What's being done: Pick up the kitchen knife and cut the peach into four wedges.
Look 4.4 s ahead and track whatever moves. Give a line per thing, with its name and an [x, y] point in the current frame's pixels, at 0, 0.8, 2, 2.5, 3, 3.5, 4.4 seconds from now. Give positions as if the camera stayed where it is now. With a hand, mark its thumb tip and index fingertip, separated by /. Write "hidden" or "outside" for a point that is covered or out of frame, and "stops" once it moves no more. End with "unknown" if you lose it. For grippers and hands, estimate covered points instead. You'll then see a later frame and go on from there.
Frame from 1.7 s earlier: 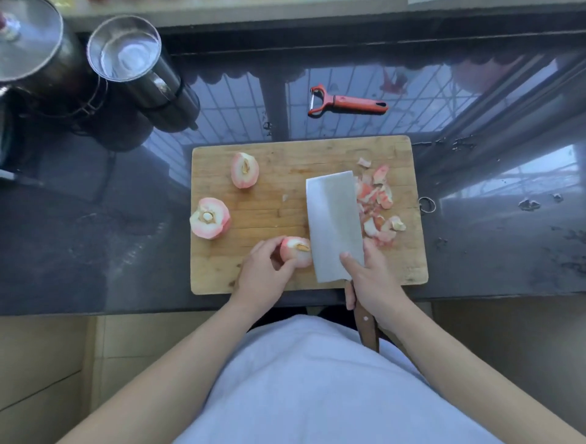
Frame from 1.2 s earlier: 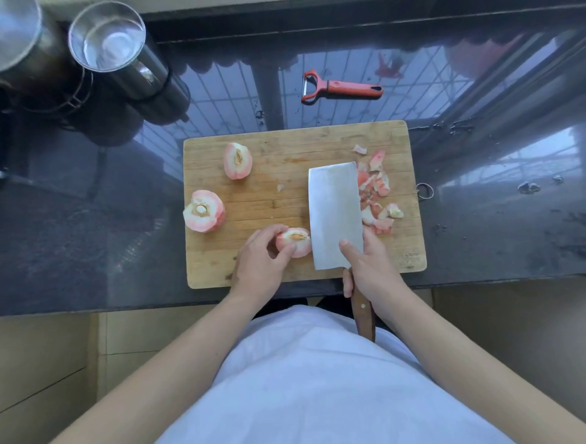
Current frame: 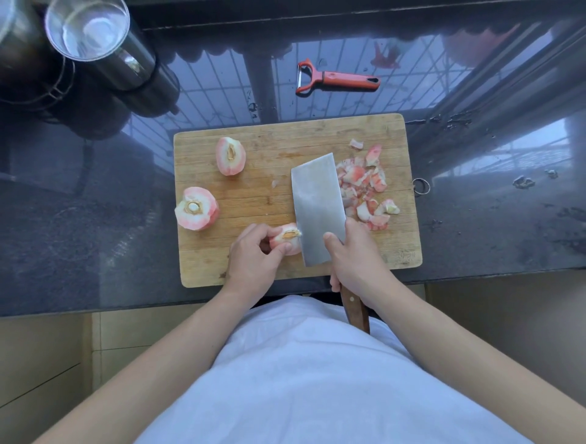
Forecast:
steel cleaver with wooden handle: [322, 221] [314, 214] [334, 207] [322, 214] [319, 217] [318, 219] [313, 220]
peeled peach wedge: [286, 239] [286, 242] [292, 229] [287, 235] stops
left hand: [286, 245]/[282, 237] [287, 250]/[281, 243] [298, 233]/[289, 220] [285, 243]/[283, 231] stops
right hand: [332, 231]/[327, 225] [326, 226]/[322, 219] [348, 226]/[349, 229] [335, 232]/[333, 231] [332, 233]/[332, 235] [326, 233]/[321, 224] [320, 232]/[315, 226]

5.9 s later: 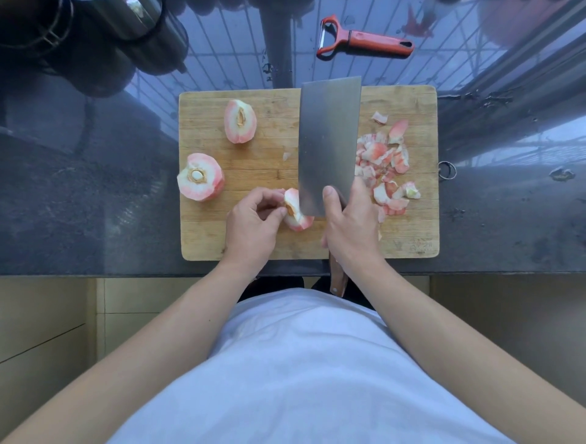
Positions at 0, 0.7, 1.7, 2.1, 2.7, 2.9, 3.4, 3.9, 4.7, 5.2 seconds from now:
steel cleaver with wooden handle: [330, 162] [323, 160] [388, 161] [377, 160] [379, 164] [383, 171] [449, 189] [462, 202] [388, 168] [390, 165]
peeled peach wedge: [296, 210] [295, 209] [307, 208] [309, 207] [304, 200] [305, 209] [305, 209] [313, 208] [202, 126] [204, 136]
left hand: [281, 212]/[284, 203] [300, 224]/[288, 206] [277, 215]/[288, 216] [285, 223]/[293, 216] [294, 210]/[281, 210] [276, 193]/[269, 193] [348, 164]/[338, 160] [322, 185]/[321, 162] [206, 119]/[214, 107] [188, 104]/[197, 86]
right hand: [329, 187]/[332, 195] [322, 190]/[327, 199] [387, 188]/[388, 196] [379, 185]/[380, 189] [383, 188]/[380, 184] [383, 191]/[380, 188] [447, 207]/[442, 213] [463, 222]/[458, 229] [393, 187]/[391, 193] [393, 183]/[390, 184]

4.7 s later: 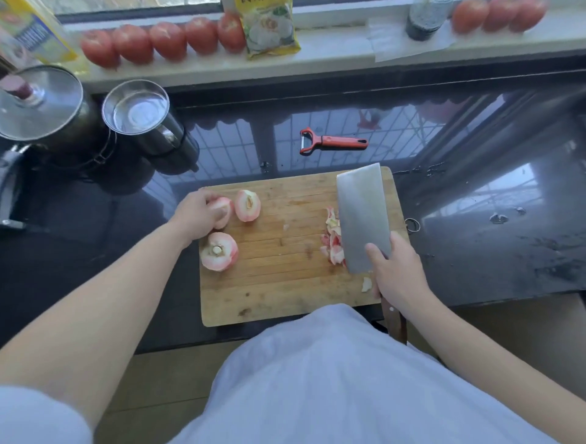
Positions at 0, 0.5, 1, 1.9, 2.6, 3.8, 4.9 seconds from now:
steel cleaver with wooden handle: [366, 229] [367, 226] [431, 232] [314, 251] [304, 246] [395, 251] [329, 234]
peeled peach wedge: [246, 205] [246, 205] [246, 205] [241, 174] [242, 272] hidden [294, 252]
left hand: [222, 206]/[226, 196] [211, 197]/[219, 185] [366, 225]/[358, 232] [250, 182]/[244, 160] [265, 271]/[246, 255] [331, 218]/[349, 201] [298, 258]/[296, 244]
right hand: [373, 242]/[372, 247] [372, 239]/[370, 241] [434, 247]/[438, 257] [328, 275]/[329, 271] [315, 274]/[313, 273] [452, 272]/[420, 255] [342, 248]/[337, 254]

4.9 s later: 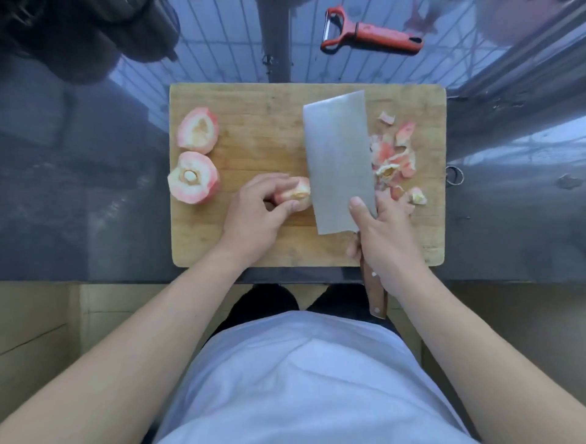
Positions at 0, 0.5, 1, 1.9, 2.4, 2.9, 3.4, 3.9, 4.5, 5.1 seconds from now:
steel cleaver with wooden handle: [342, 175] [342, 179] [337, 173] [327, 176] [327, 179] [378, 191] [347, 178] [348, 191] [350, 191] [337, 193]
peeled peach wedge: [293, 192] [292, 194] [291, 194] [289, 197] [288, 199] [293, 193] [301, 202] [302, 202] [301, 201] [294, 202]
left hand: [296, 201]/[297, 182] [296, 203]/[294, 186] [299, 202]/[296, 192] [292, 202]/[293, 200] [293, 203]/[294, 200] [277, 190]/[292, 167] [292, 210]/[289, 191] [287, 208]/[291, 189] [292, 210]/[293, 192] [289, 209]/[283, 205]
right hand: [357, 197]/[349, 204] [354, 200]/[343, 204] [351, 195]/[346, 207] [346, 192]/[338, 196] [341, 197]/[333, 196] [393, 212]/[383, 219] [364, 199]/[357, 204] [358, 207]/[348, 204] [359, 206]/[350, 209] [349, 206]/[340, 205]

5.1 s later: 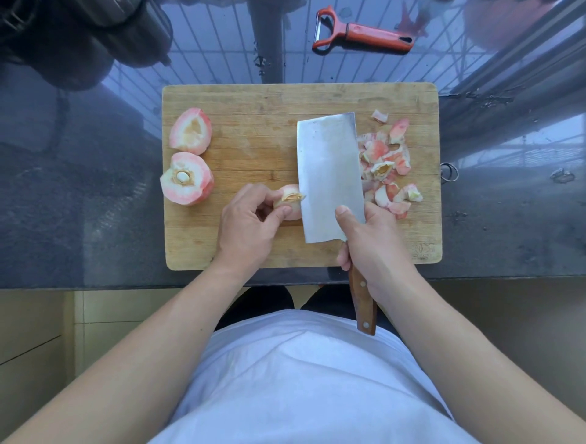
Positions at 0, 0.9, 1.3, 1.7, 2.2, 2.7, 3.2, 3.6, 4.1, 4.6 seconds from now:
steel cleaver with wooden handle: [332, 189] [326, 184] [326, 186] [324, 177] [407, 150] [451, 151] [501, 168] [452, 179] [356, 178] [369, 184]
peeled peach wedge: [289, 201] [292, 204] [291, 205] [304, 213] [304, 213] [304, 213] [304, 213] [321, 211] [284, 173] [240, 128]
left hand: [284, 208]/[279, 204] [279, 206]/[279, 203] [280, 208]/[278, 209] [268, 203]/[274, 206] [279, 190]/[307, 175] [271, 161]/[269, 163] [356, 109]/[351, 120] [327, 220]/[337, 188] [257, 126]/[256, 114] [327, 174]/[317, 184]
right hand: [345, 202]/[336, 202] [339, 195]/[337, 201] [342, 197]/[335, 199] [337, 191]/[331, 191] [426, 171]/[409, 174] [467, 173]/[453, 180] [512, 187]/[492, 192] [465, 195]/[453, 203] [375, 224]/[367, 220] [389, 231]/[367, 210]

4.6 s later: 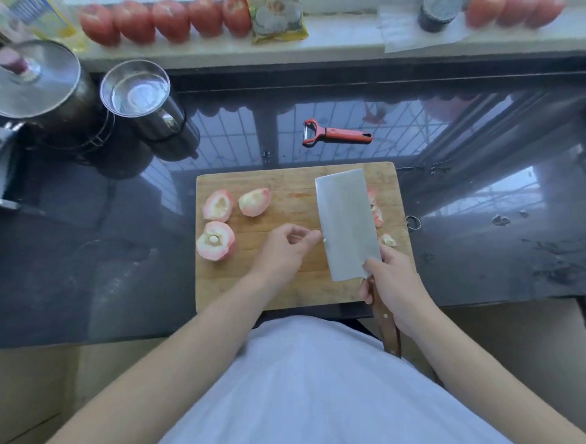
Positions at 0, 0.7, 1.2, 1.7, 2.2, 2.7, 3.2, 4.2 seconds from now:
steel cleaver with wooden handle: [351, 235] [428, 225] [399, 229] [331, 238] [300, 251] [295, 256] [273, 238] [275, 250]
peeled peach half: [215, 241] [215, 241] [220, 240] [274, 257] [282, 259] [278, 255] [272, 247] [282, 262]
left hand: [321, 231]/[314, 238] [354, 229]/[354, 227] [214, 237]/[206, 231] [272, 251]/[262, 244] [277, 255]/[274, 253] [264, 251]/[262, 244] [270, 250]/[266, 252] [287, 260]/[277, 267]
right hand: [369, 268]/[351, 253] [440, 259]/[423, 247] [411, 260]/[396, 250] [358, 268]/[361, 277] [335, 284]/[336, 289] [339, 303]/[336, 298] [325, 272]/[318, 272] [326, 279]/[319, 280]

